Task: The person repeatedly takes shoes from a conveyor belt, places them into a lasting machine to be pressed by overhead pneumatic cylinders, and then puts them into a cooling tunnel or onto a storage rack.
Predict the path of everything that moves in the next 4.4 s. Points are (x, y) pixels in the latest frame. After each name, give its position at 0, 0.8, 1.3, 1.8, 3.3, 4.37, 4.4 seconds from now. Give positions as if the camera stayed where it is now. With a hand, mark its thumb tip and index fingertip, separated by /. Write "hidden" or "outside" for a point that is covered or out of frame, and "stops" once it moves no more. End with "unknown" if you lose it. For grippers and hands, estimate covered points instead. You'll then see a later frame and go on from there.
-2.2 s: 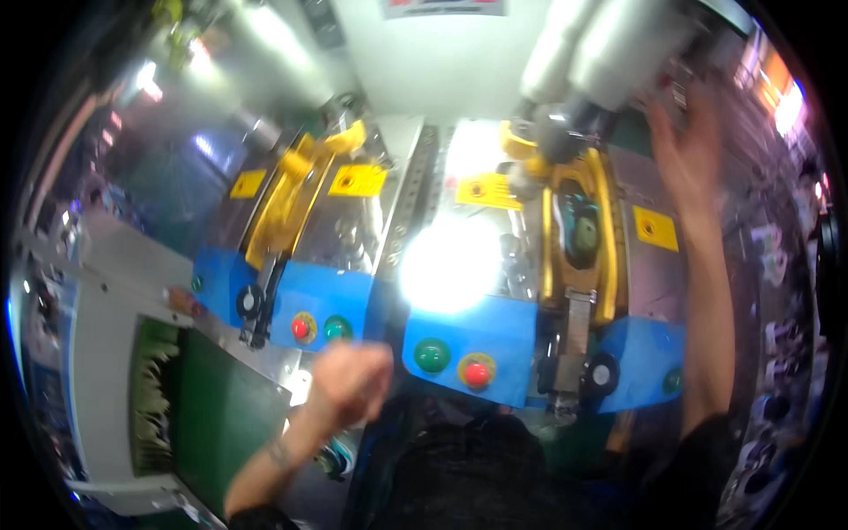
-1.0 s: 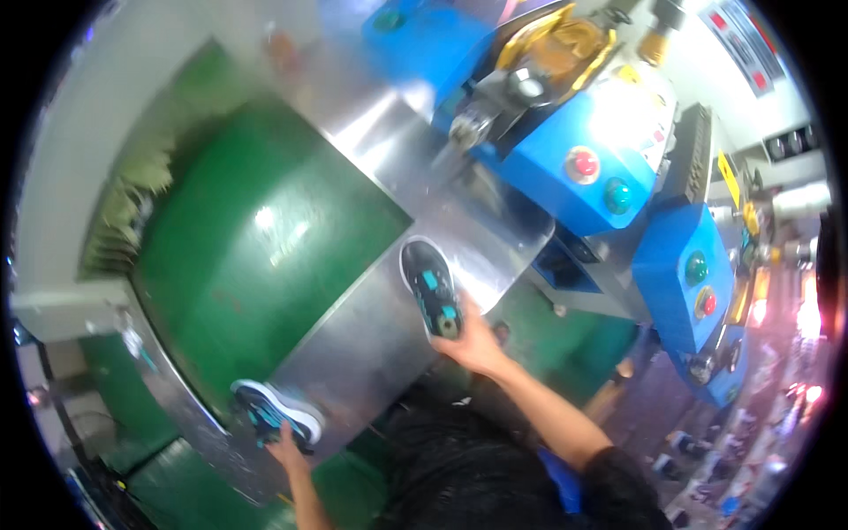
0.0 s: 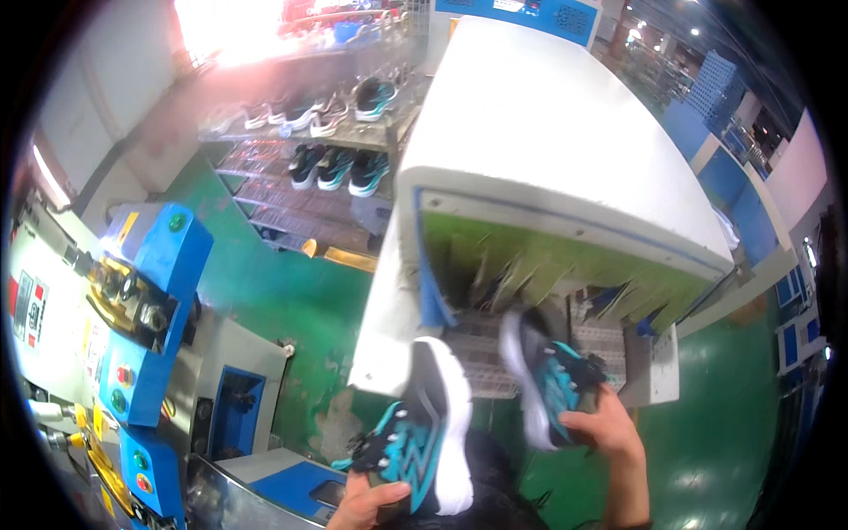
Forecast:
black and teal sneaker: (550, 378) (597, 395) hidden hidden hidden hidden hidden
black and teal sneaker: (417, 431) (512, 335) hidden hidden hidden hidden hidden
left hand: (407, 488)/(384, 438) (337, 509)/(326, 498) outside outside (167, 354)/(154, 355) (169, 398)/(156, 390) (164, 402)/(152, 391)
right hand: (561, 419)/(566, 366) outside outside outside (193, 410)/(156, 375) (142, 352)/(130, 295) (139, 351)/(127, 296)

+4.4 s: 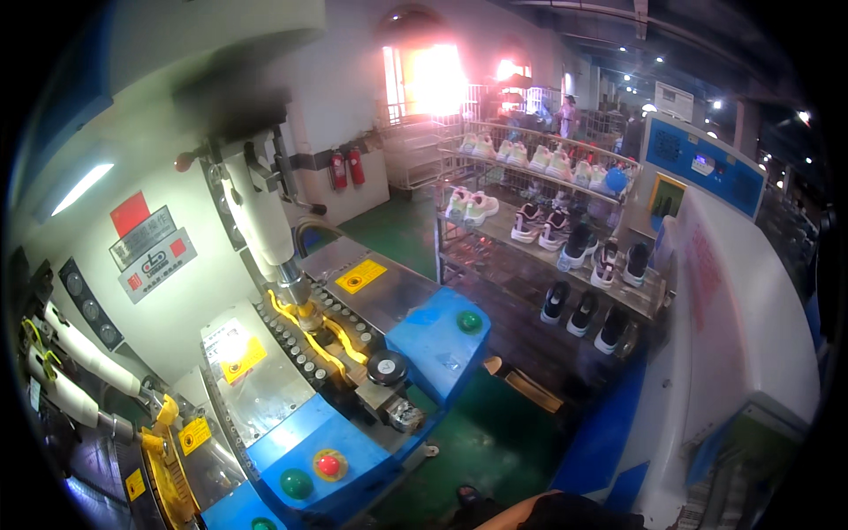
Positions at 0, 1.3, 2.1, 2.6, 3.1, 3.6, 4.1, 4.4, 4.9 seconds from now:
black and teal sneaker: hidden (313, 344) (313, 344) (313, 354) outside outside outside outside outside
black and teal sneaker: hidden outside (440, 355) (429, 368) (310, 350) (306, 350) (294, 357) stops
left hand: outside outside (332, 356)/(296, 359) (306, 355)/(287, 351) outside outside outside outside outside
right hand: outside outside (484, 375)/(472, 358) (467, 372)/(457, 359) (308, 348)/(316, 337) (313, 360)/(320, 336) (291, 523)/(269, 505) outside outside

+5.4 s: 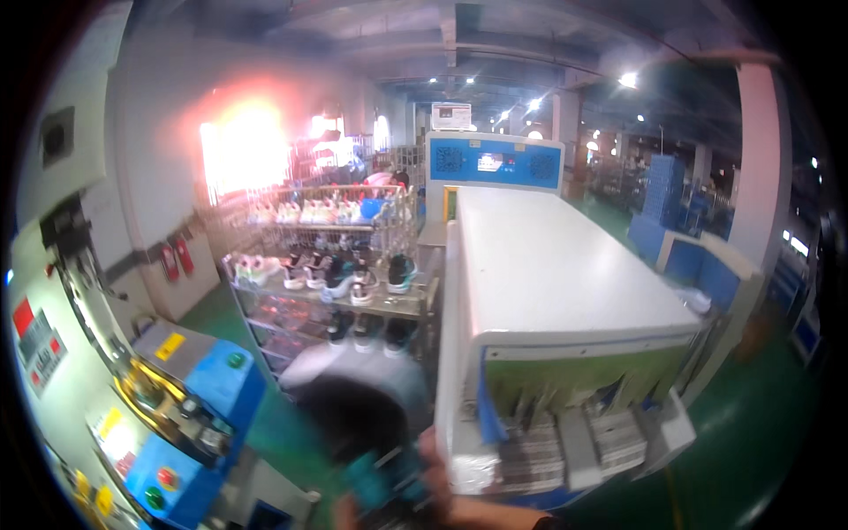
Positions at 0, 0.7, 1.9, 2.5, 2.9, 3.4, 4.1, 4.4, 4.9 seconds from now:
left hand: outside/(376, 495) outside unknown
right hand: (388, 507)/(395, 473) (420, 439)/(414, 421) unknown

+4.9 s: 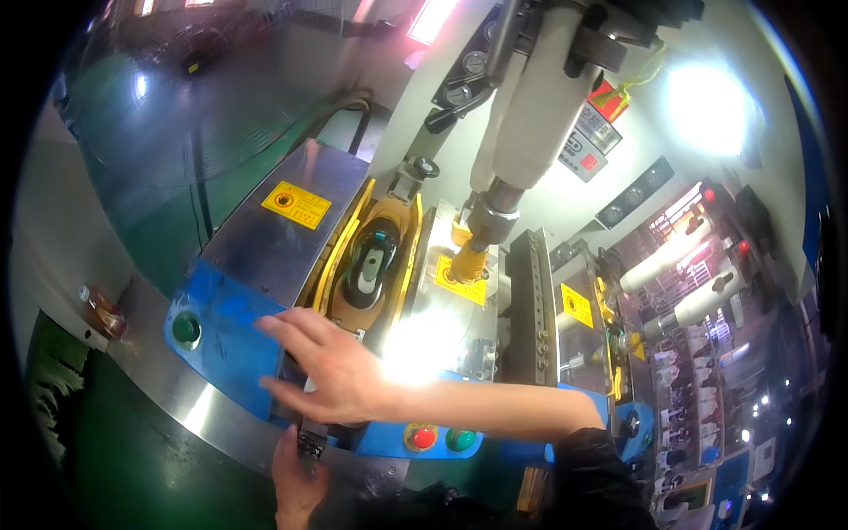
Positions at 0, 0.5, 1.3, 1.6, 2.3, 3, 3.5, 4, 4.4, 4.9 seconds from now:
left hand: (320, 457)/(287, 422) (323, 439)/(299, 418) (282, 401)/(251, 376) (473, 91)/(447, 52) (501, 98)/(476, 109) (526, 98)/(489, 121) (415, 507)/(411, 502) outside outside outside
right hand: (277, 385)/(267, 317) (272, 385)/(267, 342) (447, 294)/(442, 275) (672, 69)/(677, 61) (635, 38)/(638, 41) (686, 95)/(675, 86) (450, 480)/(454, 440) outside outside unknown

